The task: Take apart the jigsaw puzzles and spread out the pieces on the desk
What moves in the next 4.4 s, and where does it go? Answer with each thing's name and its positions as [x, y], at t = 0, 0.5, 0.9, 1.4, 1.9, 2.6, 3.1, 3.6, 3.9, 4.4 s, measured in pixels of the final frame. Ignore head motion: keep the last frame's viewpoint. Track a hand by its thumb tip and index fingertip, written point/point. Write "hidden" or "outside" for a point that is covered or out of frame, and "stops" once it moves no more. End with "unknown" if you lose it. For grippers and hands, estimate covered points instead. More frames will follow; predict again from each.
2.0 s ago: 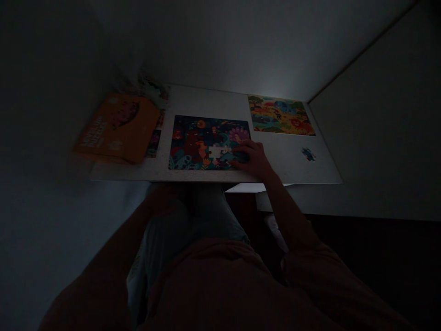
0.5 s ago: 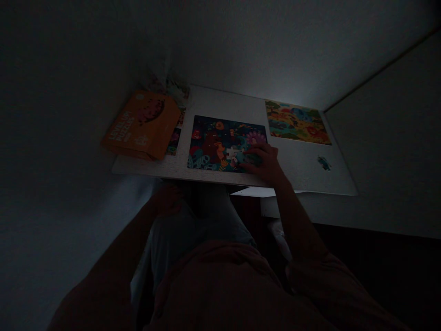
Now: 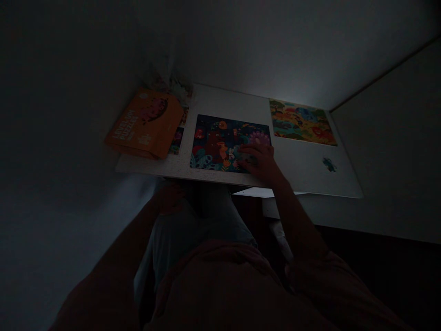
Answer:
dark teal and pink jigsaw piece: [236, 157] [237, 157] [249, 156] stops
right hand: [238, 160]/[237, 151] [237, 163]/[238, 152] [247, 162]/[249, 152] [248, 161]/[249, 152] [248, 159]/[248, 150] [247, 161]/[243, 158] [246, 160]/[242, 157] [249, 159]/[242, 157] [248, 160]/[242, 157] [265, 159]/[261, 151]

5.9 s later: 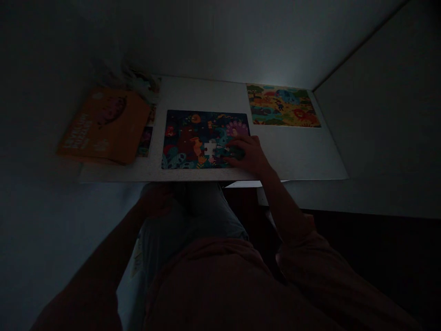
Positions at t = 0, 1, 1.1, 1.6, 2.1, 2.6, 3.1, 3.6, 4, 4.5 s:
dark blue jigsaw puzzle: [207, 139] [207, 139] [207, 139] [207, 139] [207, 139] [207, 139] [206, 139] [203, 113] [205, 100] [210, 97]
teal jigsaw piece: [225, 153] [216, 152] [212, 150] [210, 148] [211, 148] [213, 149] hidden hidden hidden hidden
right hand: [224, 158]/[224, 147] [220, 159]/[216, 149] [216, 155]/[214, 145] [213, 154]/[211, 144] [211, 153]/[211, 144] [234, 162]/[235, 150] [210, 172]/[205, 152] [201, 136]/[203, 122] [204, 117]/[206, 105] [245, 119]/[246, 107]

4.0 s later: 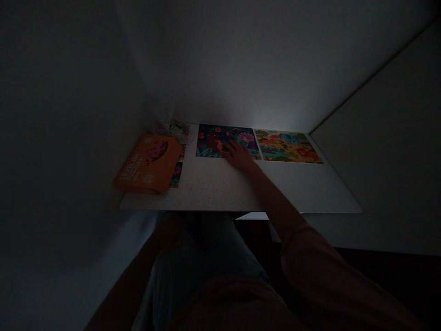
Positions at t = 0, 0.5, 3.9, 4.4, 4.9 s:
yellow animal jigsaw puzzle: [286, 146] [291, 148] [318, 173] stops
orange puzzle box: [149, 164] [149, 164] [225, 173] stops
green-backed jigsaw piece: hidden hidden [300, 177] [251, 166] [233, 191]
left hand: [181, 238]/[188, 228] [187, 241]/[194, 239] [194, 173]/[193, 177] [194, 173]/[194, 179] [194, 173]/[194, 181]
right hand: [223, 153]/[224, 144] [258, 156]/[258, 146] [303, 175]/[299, 175] [259, 157]/[258, 154] [253, 169]/[246, 164]

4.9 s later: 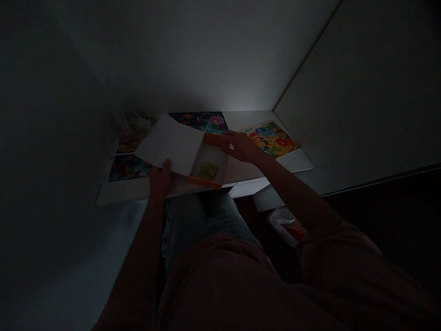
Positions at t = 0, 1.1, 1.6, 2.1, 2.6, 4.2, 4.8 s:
blue and orange green-backed jigsaw piece: hidden hidden hidden [257, 149] [248, 147] [219, 149] [212, 149]
right hand: [221, 147]/[216, 145] [276, 157]/[269, 157] [273, 155]/[272, 151] [254, 156]/[257, 151] [248, 154]/[243, 147] [225, 138]/[224, 137] [218, 147]/[215, 146]

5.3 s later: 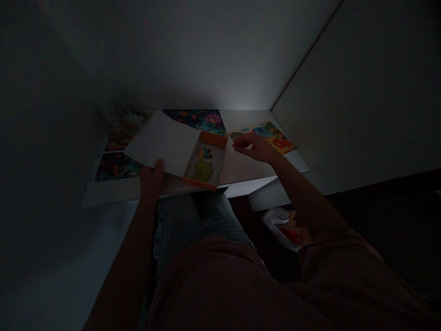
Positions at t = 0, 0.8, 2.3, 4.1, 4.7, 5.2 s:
yellow animal jigsaw puzzle: [265, 139] [265, 139] [265, 139] [270, 139] [276, 145] [276, 145]
right hand: [233, 149]/[233, 148] [235, 146]/[232, 136] [231, 136]/[227, 132] [268, 156]/[272, 149] [295, 151]/[294, 154] [319, 149]/[298, 152]

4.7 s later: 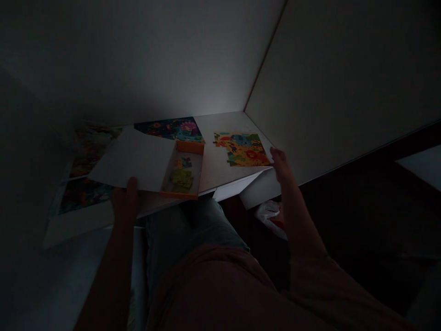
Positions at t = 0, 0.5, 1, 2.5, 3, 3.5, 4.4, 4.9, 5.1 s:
orange and red jigsaw piece: [263, 161] [263, 161] [261, 157] [193, 172] stops
right hand: [268, 148]/[269, 150] [289, 142]/[273, 147] [260, 152]/[259, 153] [244, 153]/[258, 148] [244, 157]/[256, 151] [241, 154]/[255, 141] [239, 152]/[249, 139] [245, 145]/[246, 143] [242, 138]/[243, 137]

